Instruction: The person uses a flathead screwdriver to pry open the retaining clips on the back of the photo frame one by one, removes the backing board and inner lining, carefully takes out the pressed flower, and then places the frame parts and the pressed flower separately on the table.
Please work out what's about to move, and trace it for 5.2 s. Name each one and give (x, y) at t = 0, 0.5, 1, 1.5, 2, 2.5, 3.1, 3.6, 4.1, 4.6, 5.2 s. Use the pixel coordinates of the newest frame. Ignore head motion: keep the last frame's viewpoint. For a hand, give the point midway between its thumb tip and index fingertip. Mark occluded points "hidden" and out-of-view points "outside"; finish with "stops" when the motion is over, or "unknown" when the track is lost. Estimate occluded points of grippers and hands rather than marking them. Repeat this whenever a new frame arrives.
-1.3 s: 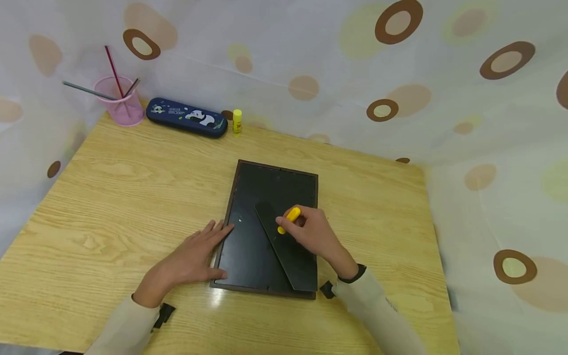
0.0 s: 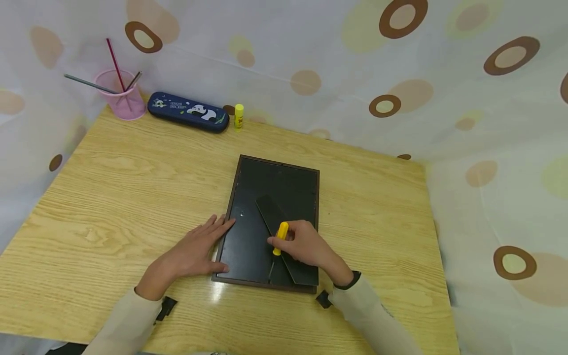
yellow-handled flathead screwdriver: (278, 248) (278, 249) (276, 248) (275, 247) (275, 248) (276, 248) (278, 251) (279, 261) (280, 286) (284, 278) (280, 258)
right hand: (282, 242) (281, 243) (277, 243) (278, 244) (277, 246) (278, 246) (279, 248) (277, 262) (278, 284) (281, 277) (279, 261)

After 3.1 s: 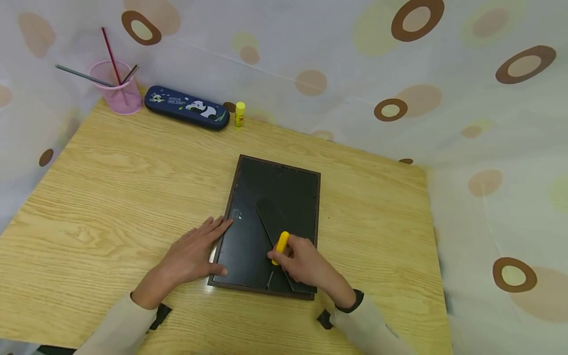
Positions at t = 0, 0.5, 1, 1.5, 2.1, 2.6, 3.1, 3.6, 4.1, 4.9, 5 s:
yellow-handled flathead screwdriver: (278, 256) (278, 267) (279, 294) (283, 285) (280, 264) (279, 264) (277, 263) (276, 276) (274, 288) (272, 300) (272, 300)
right hand: (279, 254) (277, 269) (277, 292) (280, 284) (278, 267) (277, 265) (276, 265) (273, 277) (272, 287) (272, 297) (272, 297)

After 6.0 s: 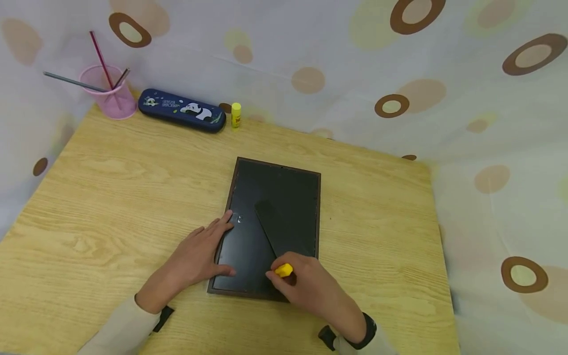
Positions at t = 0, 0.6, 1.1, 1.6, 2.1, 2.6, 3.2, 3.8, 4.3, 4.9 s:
yellow-handled flathead screwdriver: (280, 273) (293, 233) (293, 213) (296, 209) (293, 207) (293, 206) (292, 204) (289, 205) (289, 198) (290, 193)
left hand: (243, 243) (244, 247) (243, 251) (243, 259) (242, 267) stops
right hand: (278, 271) (295, 231) (302, 210) (305, 206) (303, 205) (302, 203) (301, 201) (297, 203) (297, 197) (298, 194)

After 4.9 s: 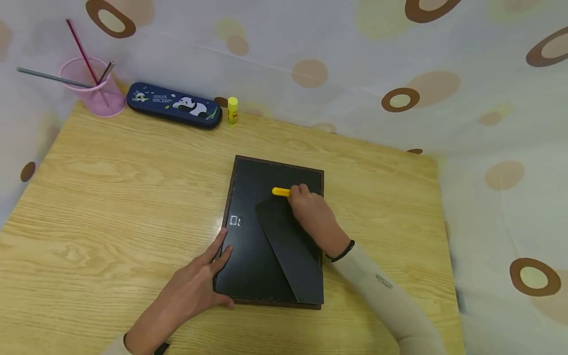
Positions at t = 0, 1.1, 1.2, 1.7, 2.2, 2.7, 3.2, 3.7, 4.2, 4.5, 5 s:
yellow-handled flathead screwdriver: (291, 193) (326, 188) (327, 188) (335, 187) (339, 187) (337, 186) (336, 189) (335, 196) (345, 200) (342, 207) (322, 230)
right hand: (300, 195) (327, 193) (328, 192) (333, 190) (336, 188) (335, 188) (334, 190) (334, 195) (344, 196) (338, 203) (321, 228)

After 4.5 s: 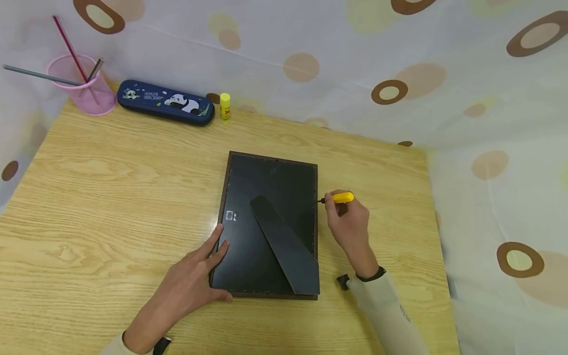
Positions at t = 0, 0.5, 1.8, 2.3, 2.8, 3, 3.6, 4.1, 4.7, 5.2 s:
yellow-handled flathead screwdriver: (335, 199) (317, 223) (283, 257) (284, 258) (285, 256) (284, 255) (285, 249) stops
right hand: (332, 196) (315, 221) (288, 254) (288, 256) (288, 256) (288, 255) (289, 250) stops

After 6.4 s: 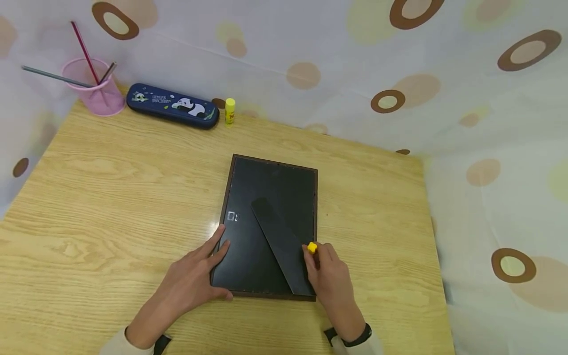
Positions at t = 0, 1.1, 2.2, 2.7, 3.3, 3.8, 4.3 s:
yellow-handled flathead screwdriver: (312, 249) (330, 248) (338, 249) (335, 246) (352, 212) (328, 146) (276, 136)
right hand: (312, 248) (327, 244) (336, 244) (333, 241) (347, 210) (324, 148) (277, 140)

